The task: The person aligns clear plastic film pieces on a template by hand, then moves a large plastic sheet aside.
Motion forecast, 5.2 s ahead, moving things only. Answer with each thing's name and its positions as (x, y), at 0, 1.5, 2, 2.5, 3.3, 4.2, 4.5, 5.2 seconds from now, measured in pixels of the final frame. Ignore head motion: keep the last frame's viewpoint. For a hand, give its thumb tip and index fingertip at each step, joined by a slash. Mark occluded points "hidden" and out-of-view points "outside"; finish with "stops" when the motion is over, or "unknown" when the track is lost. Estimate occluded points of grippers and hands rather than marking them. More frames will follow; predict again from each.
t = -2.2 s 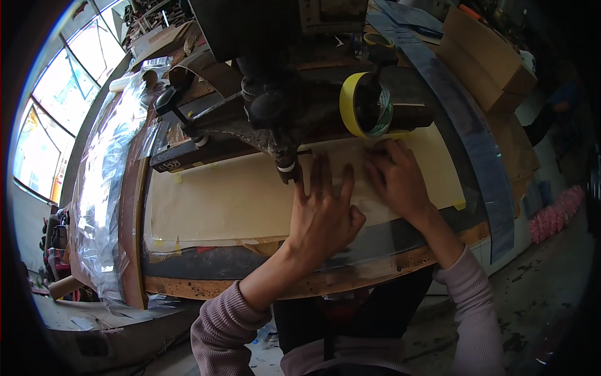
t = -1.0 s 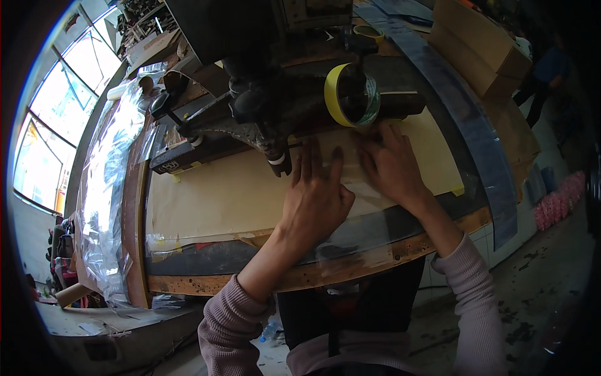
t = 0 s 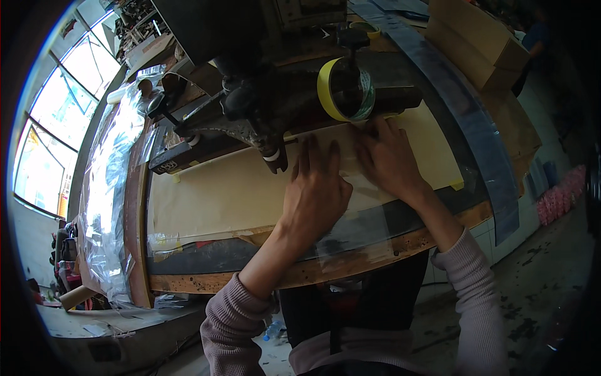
clear plastic film strip: (353, 186) (349, 190) (340, 195) stops
left hand: (338, 180)/(329, 144) (339, 225)/(337, 210) (339, 256)/(333, 257) (335, 261)/(333, 262) (329, 263)/(334, 263) (330, 262)/(335, 265) (333, 262)/(334, 264) (333, 260)/(332, 260)
right hand: (359, 148)/(357, 134) (354, 251)/(358, 232) (360, 264)/(358, 234) (362, 255)/(357, 236) stops

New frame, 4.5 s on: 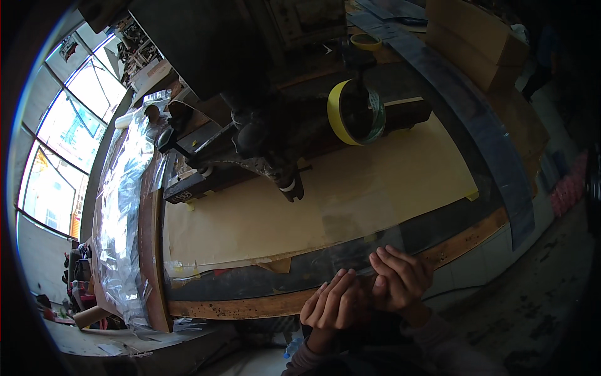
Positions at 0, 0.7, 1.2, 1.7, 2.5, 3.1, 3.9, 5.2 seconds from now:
clear plastic film strip: (358, 219) (358, 214) (362, 227) (368, 243) (365, 248) (368, 276) (376, 268) (233, 267)
left hand: (352, 283)/(353, 284) (352, 281)/(351, 280) (351, 317)/(331, 305) (363, 326)/(362, 323) (324, 280)/(333, 238) (329, 257)/(335, 219) (340, 327)/(366, 251) outside
right hand: (380, 274)/(375, 254) (379, 272)/(375, 254) (411, 286)/(419, 273) (400, 296)/(389, 292) (399, 305)/(382, 306) (399, 374)/(391, 372) (415, 328)/(406, 286) (94, 94)/(113, 99)

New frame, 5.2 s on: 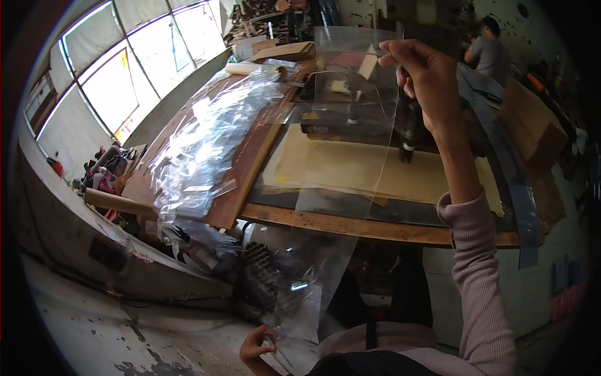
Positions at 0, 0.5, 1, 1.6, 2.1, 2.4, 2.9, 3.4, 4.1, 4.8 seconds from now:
clear plastic film strip: (335, 193) (210, 96) (217, 116) hidden hidden hidden hidden hidden hidden hidden
clear plastic film strip: hidden hidden hidden (507, 173) (507, 173) (505, 169) (509, 175) (508, 121) (499, 117) (428, 225)
left hand: (272, 346)/(274, 337) (177, 156)/(175, 151) (225, 157)/(217, 145) (305, 187)/(290, 176) (305, 189)/(291, 179) stops
right hand: (390, 43)/(380, 50) (237, 25)/(246, 22) (435, 301)/(417, 273) (521, 249)/(533, 254) (523, 251)/(532, 258) (524, 252)/(532, 258) (532, 235)/(532, 240) (558, 68)/(554, 66) (560, 95)/(552, 86) (353, 346)/(342, 345)

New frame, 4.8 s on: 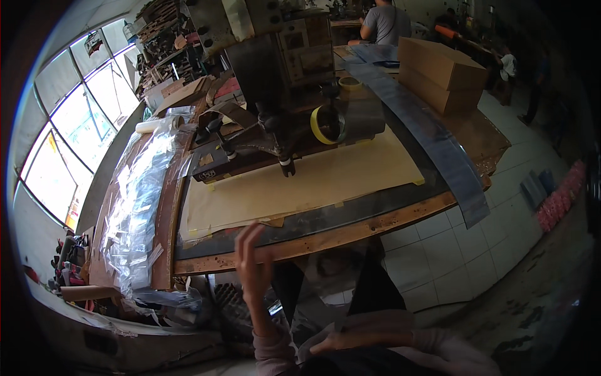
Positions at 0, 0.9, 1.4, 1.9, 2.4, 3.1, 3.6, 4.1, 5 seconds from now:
clear plastic film strip: (347, 221) (349, 206) (346, 204) (352, 189) (354, 179) (359, 171) (349, 190) (328, 199) hidden
left hand: (274, 247)/(262, 227) (340, 297)/(341, 284) (316, 285)/(319, 280) (349, 227)/(348, 204) (351, 232)/(346, 208) (354, 237)/(347, 210) (352, 244)/(346, 231) (279, 232)/(278, 230) (284, 244)/(286, 239)
right hand: (319, 354)/(312, 356) (331, 257)/(354, 218) (337, 226)/(359, 189) (357, 246)/(364, 213) (387, 113)/(382, 113) (390, 97)/(385, 93) (378, 174)/(379, 164) (319, 225)/(332, 192) unknown

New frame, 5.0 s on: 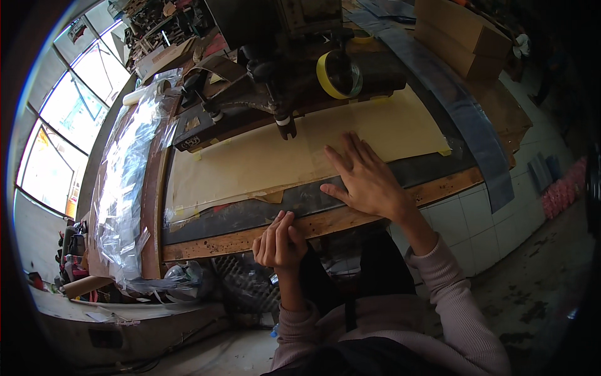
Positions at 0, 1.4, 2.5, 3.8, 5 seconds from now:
left hand: (287, 220)/(289, 213) (289, 222)/(289, 212) (287, 221)/(288, 208) (290, 233)/(291, 221) (325, 240)/(326, 230)

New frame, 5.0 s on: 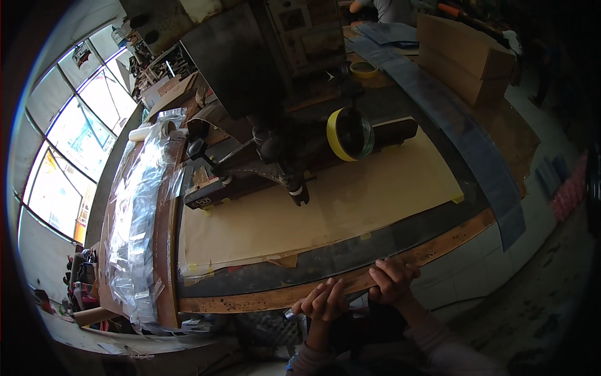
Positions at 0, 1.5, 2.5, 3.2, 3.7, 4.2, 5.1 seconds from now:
clear plastic film strip: (344, 221) (346, 222) (346, 223) (345, 223) (346, 222) (347, 220) (361, 238)
left hand: (340, 294)/(340, 283) (337, 294)/(343, 286) (336, 293)/(344, 287) (336, 294)/(344, 287) (338, 294)/(343, 287) (338, 293)/(338, 285) (337, 280)/(333, 269)
right hand: (368, 292)/(371, 271) (369, 294)/(370, 273) (370, 294)/(370, 273) (369, 294)/(371, 273) (370, 294)/(370, 273) (369, 291)/(372, 267) (386, 251)/(390, 237)

